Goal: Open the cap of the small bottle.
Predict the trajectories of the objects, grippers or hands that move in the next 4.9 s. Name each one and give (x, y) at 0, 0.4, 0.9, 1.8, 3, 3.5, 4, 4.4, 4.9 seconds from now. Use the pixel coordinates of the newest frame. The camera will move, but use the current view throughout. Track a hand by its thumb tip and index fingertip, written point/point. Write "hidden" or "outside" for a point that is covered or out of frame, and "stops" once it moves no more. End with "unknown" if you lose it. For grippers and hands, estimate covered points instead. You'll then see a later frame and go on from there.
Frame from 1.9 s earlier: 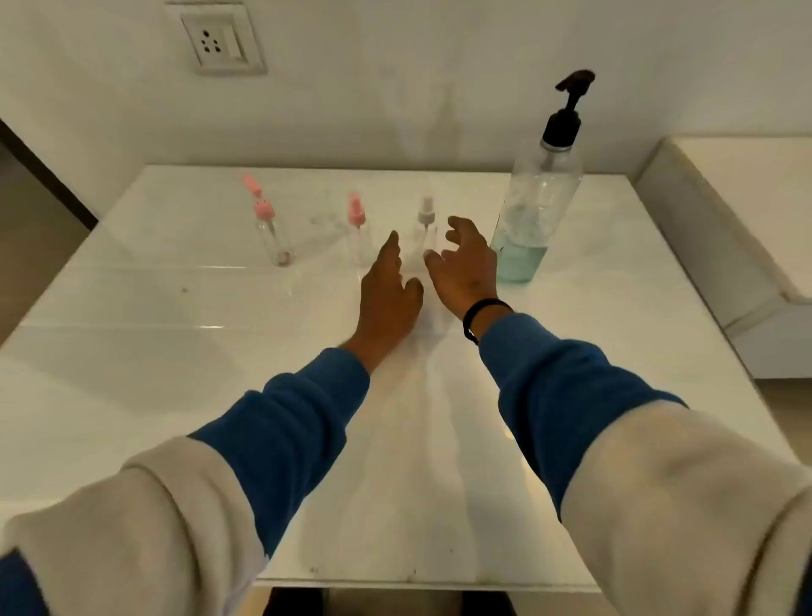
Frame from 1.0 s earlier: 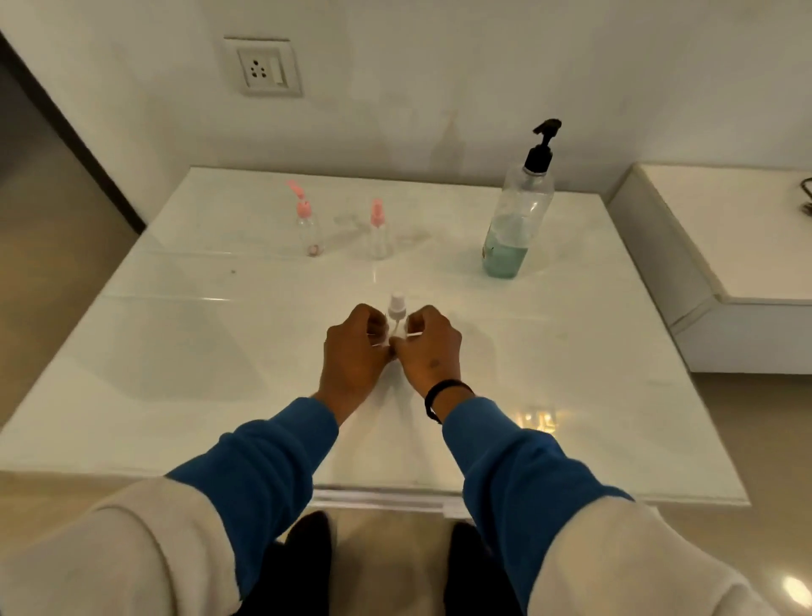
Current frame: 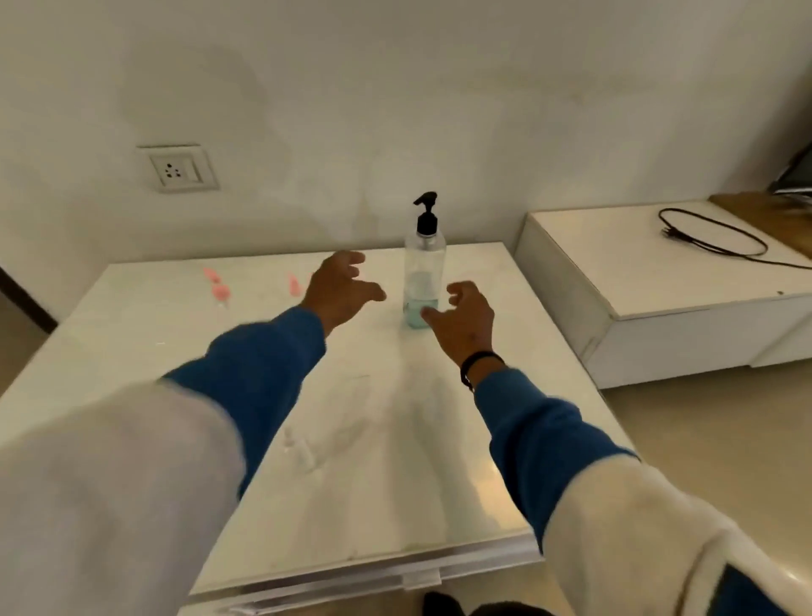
small clear bottle: (303, 455) (303, 455) (303, 455) (303, 455) (270, 405) (137, 213) outside outside outside
white spray cap with tube: (289, 438) (289, 438) (289, 438) (289, 438) (275, 380) (96, 65) hidden hidden hidden
large sanitizer bottle with black pump: (424, 271) (424, 264) (422, 305) (403, 408) stops
left hand: (385, 294)/(362, 261) (435, 278)/(407, 234) (428, 320)/(408, 274) (241, 372)/(243, 368) (286, 405)/(272, 413) (188, 209)/(127, 167) unknown
right hand: (420, 310)/(448, 291) (407, 280)/(433, 264) (401, 319)/(433, 302) (347, 477)/(386, 455) (264, 380)/(271, 382) outside/(147, 103) unknown

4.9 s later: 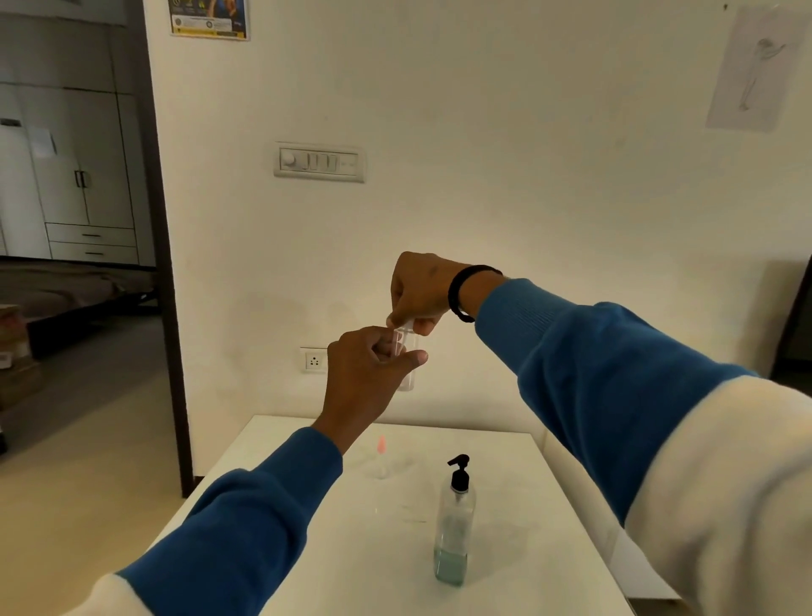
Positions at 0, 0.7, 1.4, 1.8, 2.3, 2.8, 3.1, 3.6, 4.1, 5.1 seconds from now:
white spray cap with tube: (406, 324) (408, 319) (413, 321) (412, 322) (410, 324) (417, 324) stops
right hand: (390, 318)/(402, 316) (404, 316)/(402, 306) (390, 312)/(400, 305) (408, 322)/(394, 316) (408, 329)/(397, 322) (413, 324)/(407, 318) (401, 308)/(411, 305) (402, 305)/(415, 301) (403, 313)/(415, 307) (407, 317)/(422, 315)

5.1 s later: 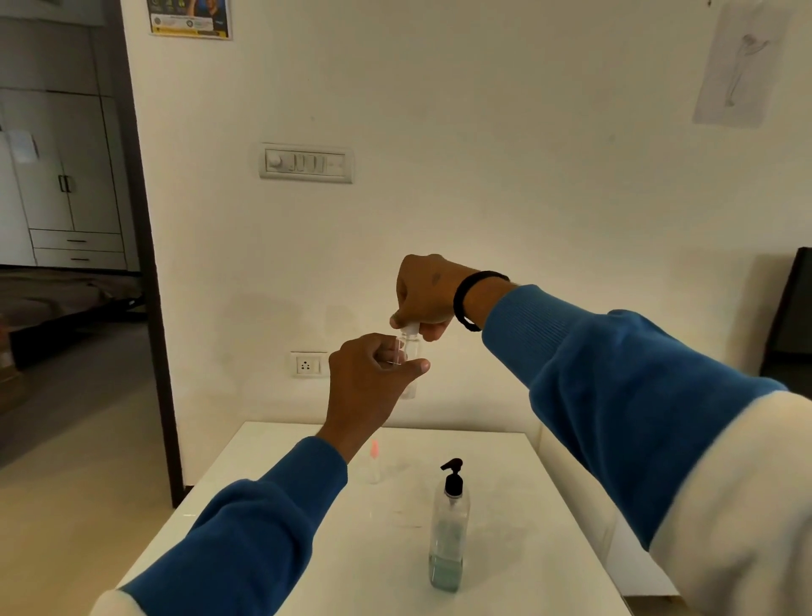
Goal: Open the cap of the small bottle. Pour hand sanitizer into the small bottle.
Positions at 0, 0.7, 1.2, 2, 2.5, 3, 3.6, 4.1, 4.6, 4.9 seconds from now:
small clear bottle: (409, 365) (406, 376) (405, 376) (407, 372) (398, 359) (381, 339) (368, 452) (343, 515) (328, 507) (332, 507)
white spray cap with tube: (410, 328) (409, 337) (408, 337) (419, 298) (443, 252) (473, 304) (426, 434) (373, 527) (358, 560) (358, 563)
left hand: (423, 355)/(399, 359) (422, 366)/(397, 367) (423, 368)/(399, 365) (422, 367)/(399, 361) (413, 357)/(391, 350) (399, 336)/(372, 323) (382, 454)/(364, 436) (356, 522)/(340, 508) (338, 516)/(322, 506) (342, 517)/(327, 508)
right hand: (395, 320)/(410, 318) (395, 336)/(394, 323) (391, 340)/(396, 326) (425, 302)/(410, 299) (445, 264)/(433, 254) (466, 310)/(475, 294) (422, 442)/(432, 434) (369, 528)/(377, 528) (344, 554)/(354, 555) (343, 559)/(352, 560)

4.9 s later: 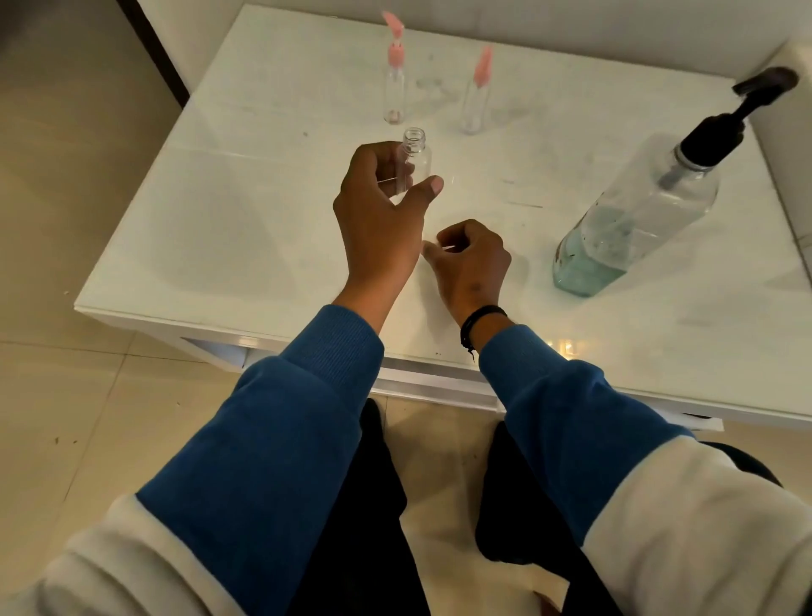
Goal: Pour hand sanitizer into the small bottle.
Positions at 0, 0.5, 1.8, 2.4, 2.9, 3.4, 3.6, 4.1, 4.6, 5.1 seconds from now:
small clear bottle: (414, 161) (413, 164) outside (688, 119) (645, 124) (639, 124) (646, 118) (649, 106) (658, 105) (652, 112)
left hand: (433, 181)/(403, 161) (435, 181)/(405, 159) outside (720, 120)/(679, 67) (665, 128)/(645, 74) (670, 130)/(642, 74) (675, 128)/(647, 74) (641, 136)/(608, 82) (634, 138)/(607, 85) (631, 141)/(603, 93)
right hand: (423, 238)/(437, 241) (417, 236)/(438, 239) outside outside (760, 96)/(770, 65) (774, 89)/(778, 64) (771, 87)/(776, 63) (772, 78)/(764, 77) (792, 71)/(768, 75) (778, 85)/(755, 90)

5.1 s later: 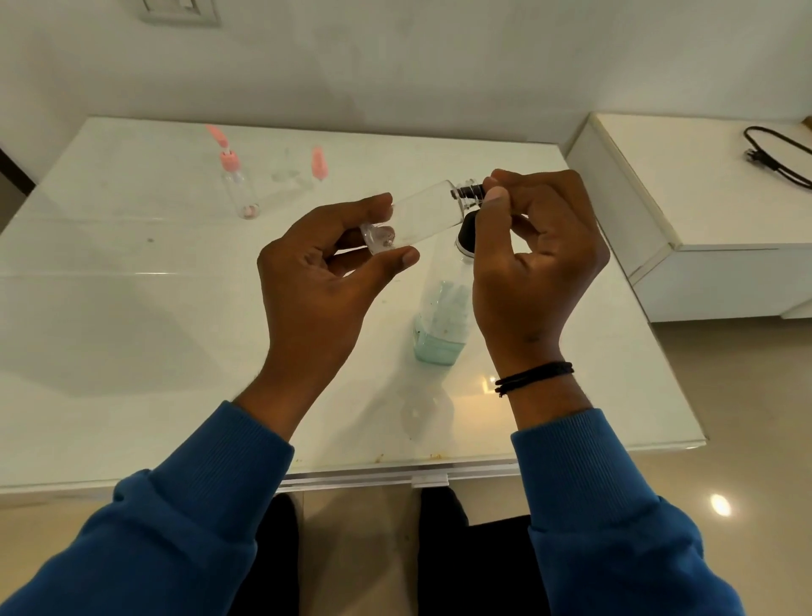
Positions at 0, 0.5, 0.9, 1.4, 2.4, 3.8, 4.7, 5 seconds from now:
right hand: (505, 189)/(491, 193) (503, 190)/(487, 203) (507, 180)/(488, 193) (513, 165)/(490, 198) (515, 165)/(494, 202) (526, 166)/(496, 198) (523, 166)/(496, 194) (519, 177)/(495, 203)

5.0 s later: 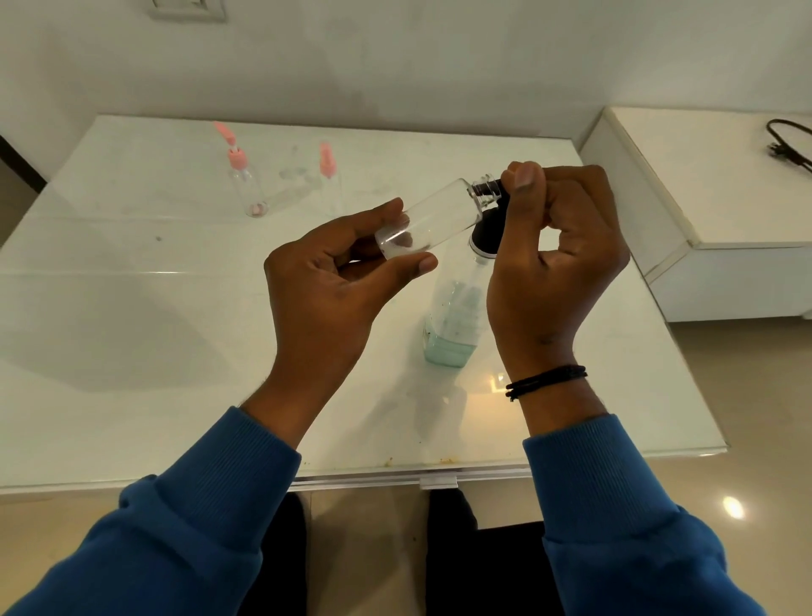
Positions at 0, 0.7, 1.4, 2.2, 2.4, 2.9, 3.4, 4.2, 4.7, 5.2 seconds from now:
right hand: (537, 174)/(511, 201) (543, 156)/(512, 185) (536, 170)/(508, 198) (537, 166)/(511, 196) (538, 165)/(511, 196) (541, 160)/(513, 195) (539, 159)/(512, 194) (537, 161)/(510, 196) (536, 160)/(511, 193) (531, 171)/(505, 199)

